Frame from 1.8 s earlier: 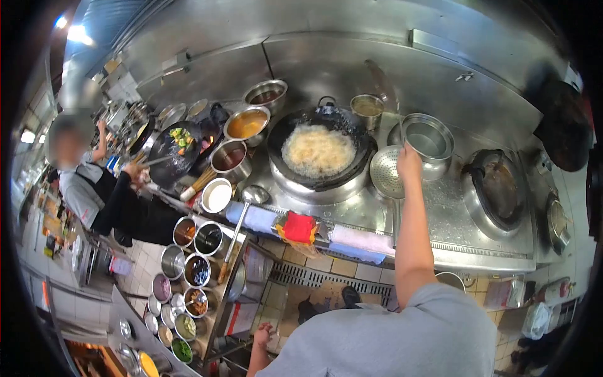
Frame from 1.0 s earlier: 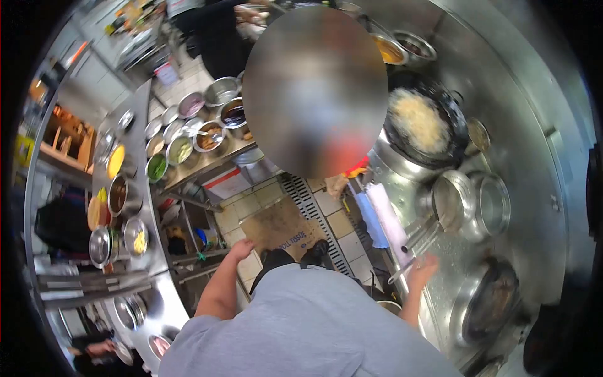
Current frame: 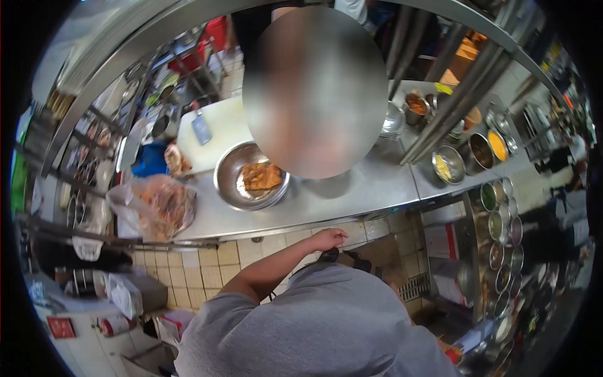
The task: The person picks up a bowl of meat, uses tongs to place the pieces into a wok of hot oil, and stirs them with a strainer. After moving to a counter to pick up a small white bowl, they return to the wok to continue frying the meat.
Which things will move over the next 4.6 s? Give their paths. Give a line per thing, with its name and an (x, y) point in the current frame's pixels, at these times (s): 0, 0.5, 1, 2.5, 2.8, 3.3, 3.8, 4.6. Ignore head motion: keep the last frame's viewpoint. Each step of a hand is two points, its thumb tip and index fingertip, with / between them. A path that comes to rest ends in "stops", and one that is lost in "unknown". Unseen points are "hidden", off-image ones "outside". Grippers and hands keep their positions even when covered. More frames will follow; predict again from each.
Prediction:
left hand: (343, 242)/(346, 239) (319, 246)/(317, 246) (316, 267)/(313, 265) (313, 180)/(292, 171) (289, 186)/(268, 180) (325, 232)/(330, 227) (306, 268)/(303, 268) (393, 255)/(390, 256)
right hand: (383, 283)/(381, 281) (411, 254)/(407, 256) (407, 264)/(406, 265) (397, 271)/(397, 272) (385, 280)/(385, 282) (384, 282)/(384, 283) (403, 303)/(401, 304) (386, 345)/(381, 345)

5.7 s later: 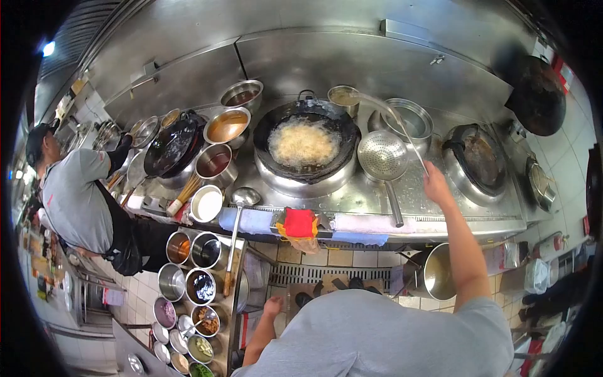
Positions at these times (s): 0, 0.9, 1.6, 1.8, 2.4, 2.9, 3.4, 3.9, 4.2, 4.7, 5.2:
long-handled wire mesh strainer: (369, 100) (322, 131) (301, 139) (308, 131) (303, 130) (310, 133) (310, 122) (298, 137) (303, 96) (332, 109) (311, 136)
left hand: (282, 298)/(283, 296) (275, 323)/(275, 320) (275, 335)/(276, 333) (272, 327)/(271, 326) (274, 325)/(274, 323) (280, 340)/(281, 338) (286, 342)/(287, 340) (276, 332)/(278, 332) (275, 333)/(275, 333) (278, 341)/(279, 342) (265, 331)/(266, 331)
right hand: (425, 172)/(426, 159) (363, 163)/(362, 164) (343, 174)/(341, 175) (367, 171)/(363, 167) (381, 173)/(376, 164) (371, 194)/(368, 184) (386, 190)/(382, 180) (360, 181)/(356, 174) (354, 144)/(351, 141) (376, 159)/(375, 152) (352, 166)/(353, 169)

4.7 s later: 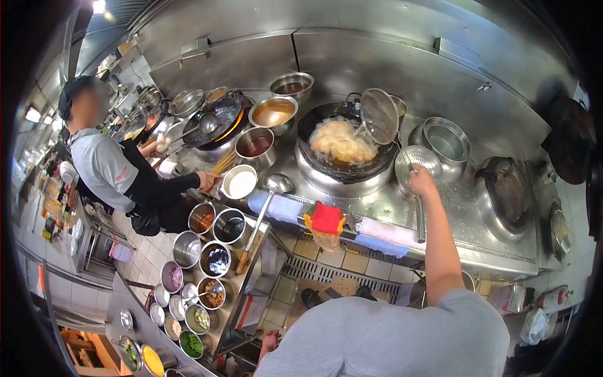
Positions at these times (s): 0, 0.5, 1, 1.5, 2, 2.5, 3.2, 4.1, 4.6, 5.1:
long-handled wire mesh strainer: (379, 116) (354, 138) (342, 136) (362, 131) (362, 121) (328, 120) (421, 155) (413, 180) (416, 181) (421, 183)
left hand: (276, 329)/(277, 330) (267, 316)/(267, 316) (274, 325)/(275, 323) (273, 313)/(274, 311) (268, 312)/(271, 310) (261, 299)/(265, 302) (265, 308)/(266, 306) (364, 261)/(363, 259) (363, 269)/(362, 268) (346, 269)/(343, 268)
right hand: (413, 172)/(413, 165) (389, 174)/(389, 177) (365, 180)/(364, 177) (378, 181)/(378, 175) (401, 187)/(402, 175) (367, 190)/(367, 178) (430, 229)/(434, 216) (433, 247)/(430, 243) (449, 276)/(446, 272) (396, 312)/(399, 306)

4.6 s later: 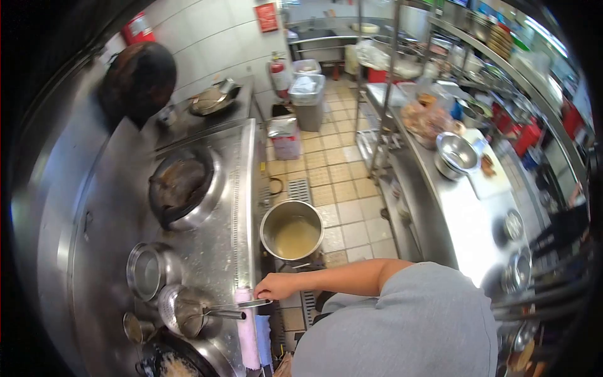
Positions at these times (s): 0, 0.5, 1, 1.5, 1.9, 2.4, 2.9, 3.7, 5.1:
left hand: (293, 340)/(293, 340) (300, 350)/(301, 352) (304, 343)/(305, 345) (309, 336)/(310, 338) (341, 337)/(341, 338) (421, 343)/(424, 343) (471, 288)/(468, 288) (496, 236)/(498, 239) (493, 174)/(496, 158)
right hand: (262, 297)/(259, 297) (319, 327)/(313, 322) (305, 328)/(297, 323) (300, 287)/(291, 285) (320, 320)/(326, 307) (361, 337)/(356, 332) (369, 340)/(367, 337) (338, 317)/(338, 315) (361, 288)/(359, 290)

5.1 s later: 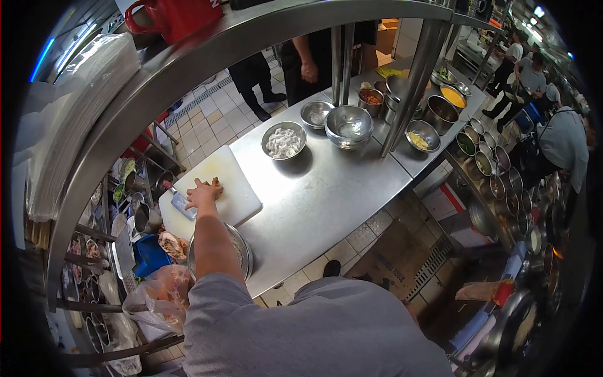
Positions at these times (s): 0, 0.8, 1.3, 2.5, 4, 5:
small square white bowl: hidden hidden hidden hidden (380, 126) (421, 228)
left hand: (222, 189)/(197, 182) (211, 178)/(184, 167) (392, 226)/(392, 223) (413, 165)/(411, 164) (396, 132)/(389, 127) (417, 245)/(415, 240)
right hand: (398, 301)/(398, 300) (398, 306)/(396, 307) (408, 288)/(409, 288) (397, 324)/(393, 326) (422, 310)/(419, 312) (444, 308)/(443, 309)

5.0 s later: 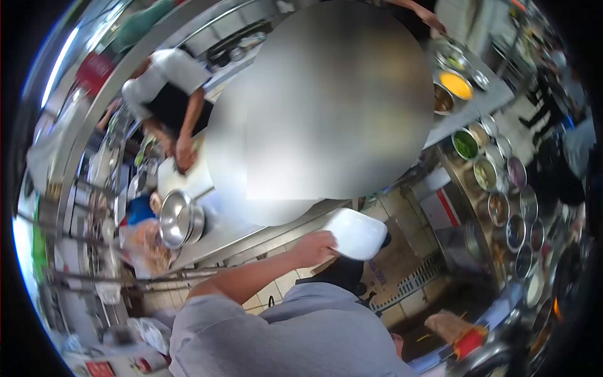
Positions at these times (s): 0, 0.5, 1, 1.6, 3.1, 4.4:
small square white bowl: (355, 235) (236, 167) (229, 160) (229, 160) (229, 160) hidden
left hand: (334, 252)/(333, 246) (235, 191)/(235, 188) (284, 250)/(289, 247) (274, 245)/(279, 240) (280, 255)/(285, 252) (300, 270)/(303, 266)
right hand: (394, 332)/(393, 333) (408, 295)/(407, 294) (367, 302)/(366, 302) (353, 295)/(352, 295) (336, 308)/(337, 308) (344, 308)/(346, 307)

